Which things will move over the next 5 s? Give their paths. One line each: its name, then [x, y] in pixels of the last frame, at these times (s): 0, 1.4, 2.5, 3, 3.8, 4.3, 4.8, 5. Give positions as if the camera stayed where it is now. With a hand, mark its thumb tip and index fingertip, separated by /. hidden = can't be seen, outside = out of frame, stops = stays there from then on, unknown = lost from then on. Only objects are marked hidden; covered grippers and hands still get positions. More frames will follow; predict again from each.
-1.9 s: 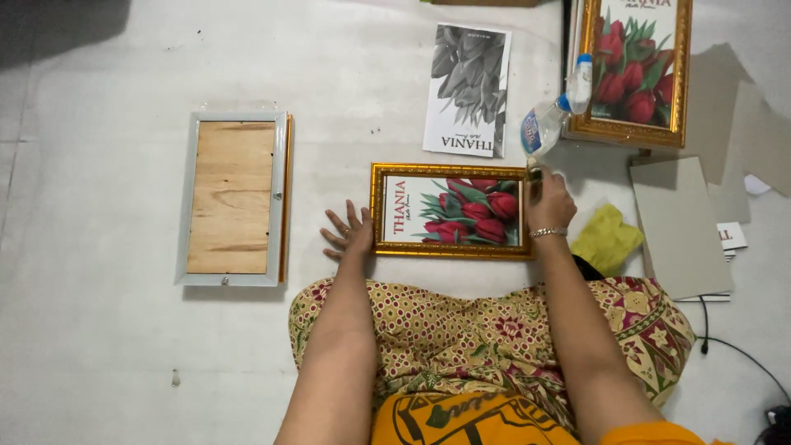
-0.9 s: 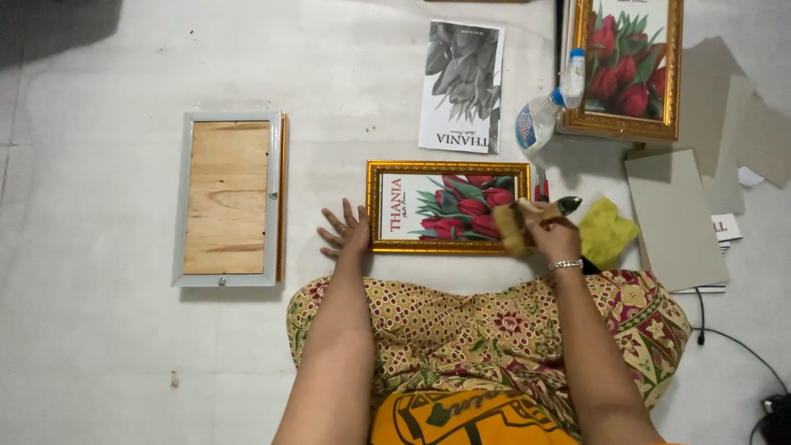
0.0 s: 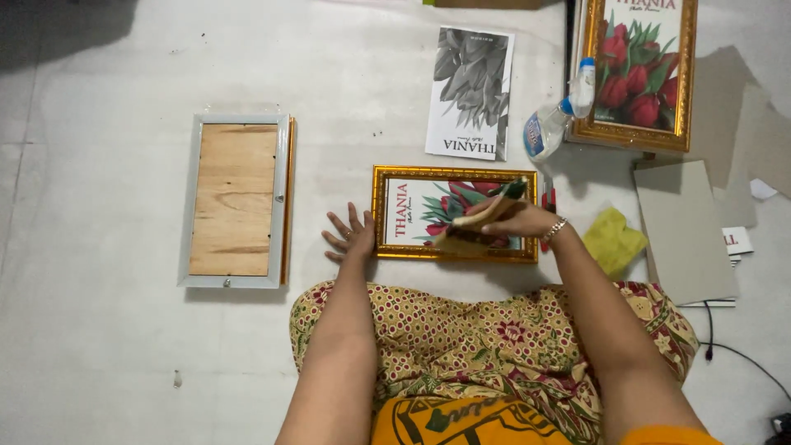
wide wooden paintbrush: [473, 222] [407, 214] [393, 154] [479, 173] [413, 213] [577, 198] [604, 194] [597, 202]
right hand: [480, 236]/[468, 220] [406, 220]/[406, 209] [394, 168]/[400, 147] [478, 178]/[492, 175] [404, 219]/[419, 220] [562, 204]/[584, 199] [576, 192]/[587, 188] [583, 213]/[569, 196]

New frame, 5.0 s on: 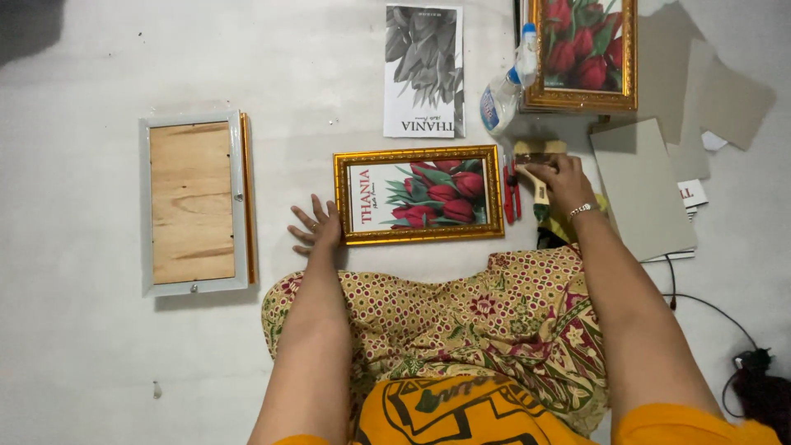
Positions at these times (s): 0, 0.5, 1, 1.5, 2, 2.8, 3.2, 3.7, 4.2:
clear spray bottle with blue nozzle: [504, 96] [504, 96] [504, 96] [496, 99] [499, 199] [462, 226] [498, 211] [509, 98] [510, 102]
right hand: [544, 181]/[530, 166] [545, 185]/[526, 168] [514, 115]/[547, 84] [496, 79]/[522, 65] [481, 141]/[487, 142] [416, 205]/[429, 203] [465, 162]/[485, 154] [516, 64]/[545, 46] [561, 155]/[578, 150]

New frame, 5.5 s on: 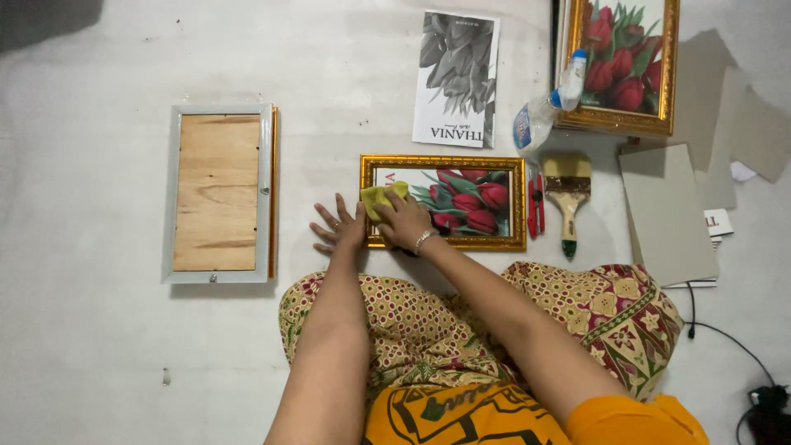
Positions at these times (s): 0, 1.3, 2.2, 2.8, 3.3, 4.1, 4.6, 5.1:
yellow cloth with black trim: [386, 201] [395, 209] [386, 203] [508, 186] [388, 180] [500, 183] [383, 179] [468, 196]
right hand: [381, 226]/[377, 206] [392, 222]/[388, 205] [387, 218]/[382, 207] [503, 196]/[504, 181] [382, 194]/[379, 176] [488, 189]/[500, 174] [377, 193]/[379, 176] [468, 211]/[464, 193]

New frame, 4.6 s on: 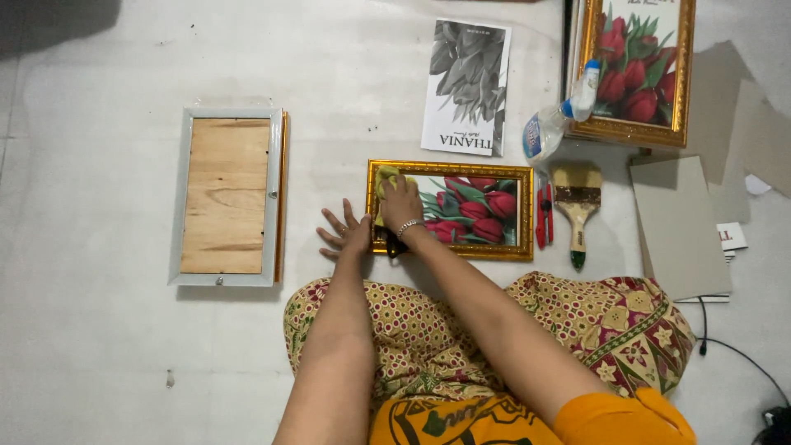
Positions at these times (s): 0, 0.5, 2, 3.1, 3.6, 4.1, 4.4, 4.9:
yellow cloth with black trim: [388, 187] [473, 204] [446, 216] [443, 227] [415, 230] [489, 233] [400, 228] [471, 230]
right hand: [383, 199]/[385, 182] [474, 219]/[469, 201] [446, 226]/[441, 215] [443, 234]/[437, 228] [419, 237]/[409, 231] [482, 236]/[475, 236] [402, 236]/[393, 228] [466, 238]/[458, 234]

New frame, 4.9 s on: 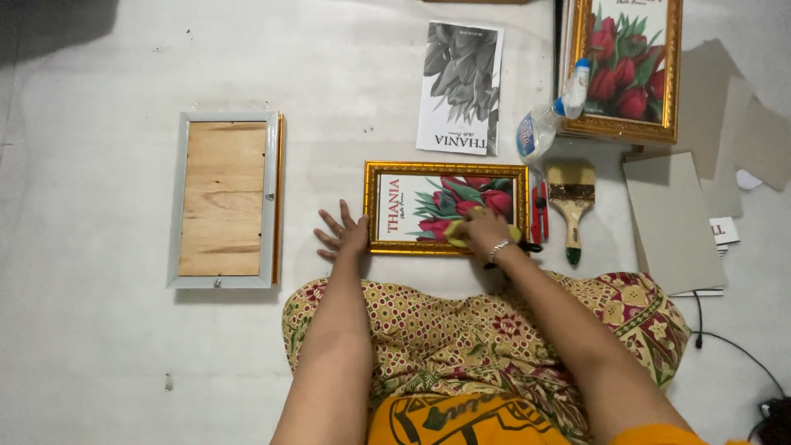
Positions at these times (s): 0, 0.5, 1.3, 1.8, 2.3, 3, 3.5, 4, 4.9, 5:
yellow cloth with black trim: [470, 230] [498, 230] [491, 228] [478, 225] [393, 223] [486, 208] [395, 217] [502, 203] [493, 202] [506, 200]
right hand: [465, 238]/[456, 235] [486, 239]/[483, 238] [479, 241]/[473, 234] [478, 235]/[469, 225] [393, 239]/[386, 228] [478, 222]/[484, 202] [395, 231]/[386, 213] [495, 213]/[502, 196] [490, 215]/[497, 202] [498, 208]/[507, 192]

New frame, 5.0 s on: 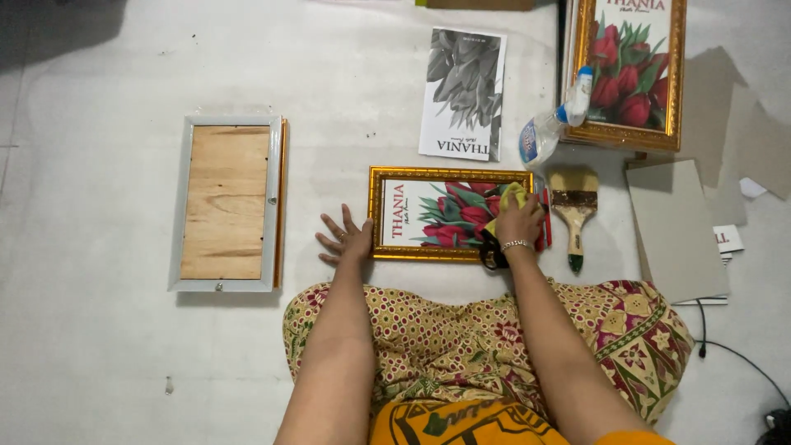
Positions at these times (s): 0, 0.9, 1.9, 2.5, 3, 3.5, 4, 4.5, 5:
yellow cloth with black trim: [510, 201] [406, 193] [488, 197] [391, 195] [445, 211] [484, 214] [390, 218] [487, 221] [430, 220]
right hand: [502, 210]/[511, 194] [405, 206]/[403, 185] [482, 196]/[505, 183] [386, 206]/[390, 185] [444, 224]/[436, 207] [478, 222]/[494, 203] [387, 232]/[387, 208] [485, 230]/[483, 213] [426, 233]/[422, 217]

